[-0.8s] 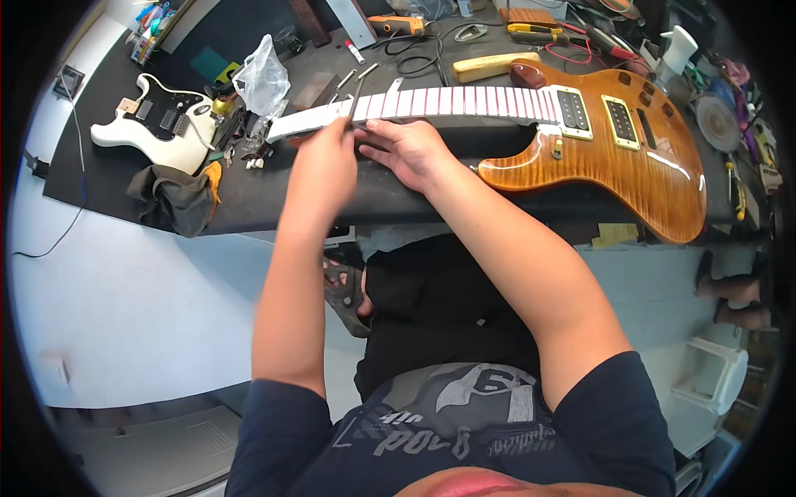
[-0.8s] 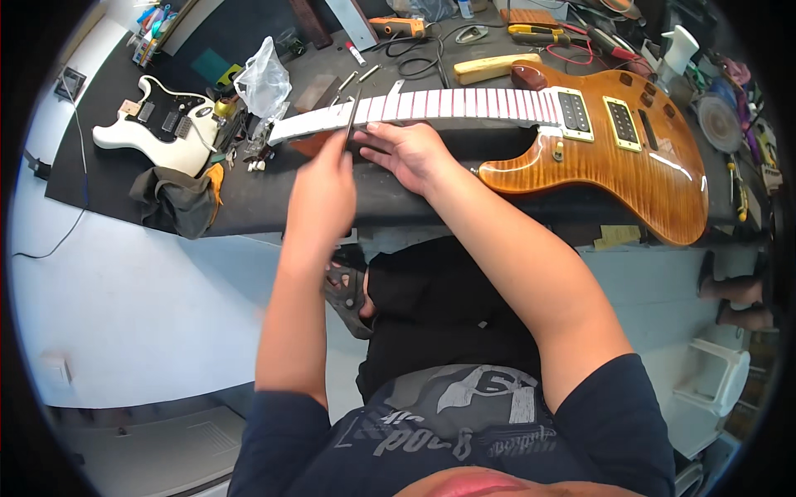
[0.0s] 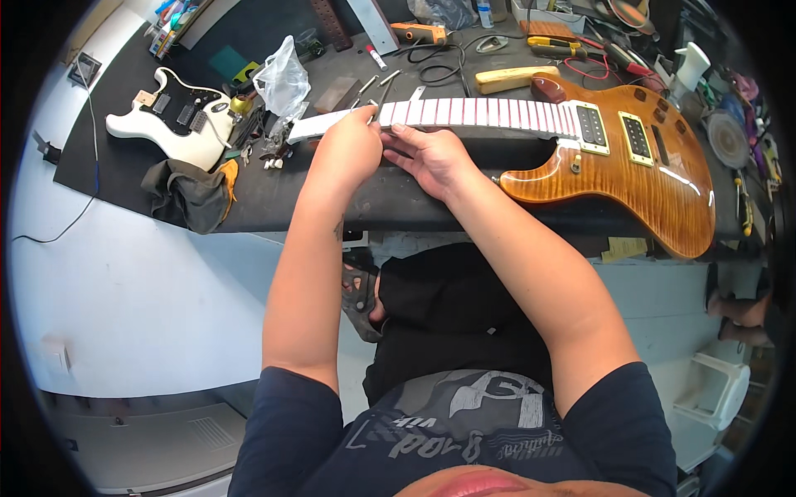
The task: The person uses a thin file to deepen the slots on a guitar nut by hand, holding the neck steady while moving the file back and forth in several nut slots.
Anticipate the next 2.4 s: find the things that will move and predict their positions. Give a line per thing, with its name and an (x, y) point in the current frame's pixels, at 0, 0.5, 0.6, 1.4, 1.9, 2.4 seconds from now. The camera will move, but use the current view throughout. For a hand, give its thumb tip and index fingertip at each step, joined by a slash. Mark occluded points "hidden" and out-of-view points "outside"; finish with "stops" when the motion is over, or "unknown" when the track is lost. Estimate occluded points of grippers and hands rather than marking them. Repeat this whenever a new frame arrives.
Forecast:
thin metal file: (381, 102) (379, 105) (385, 136) (376, 104) (382, 118) (388, 139)
left hand: (371, 127)/(367, 113) (374, 131)/(370, 115) (381, 168)/(376, 143) (374, 135)/(370, 116) (376, 156)/(372, 133) (378, 183)/(375, 157)
right hand: (395, 122)/(386, 117) (398, 121)/(391, 117) (408, 121)/(402, 117) (397, 118)/(391, 115) (403, 120)/(398, 116) (406, 123)/(402, 121)

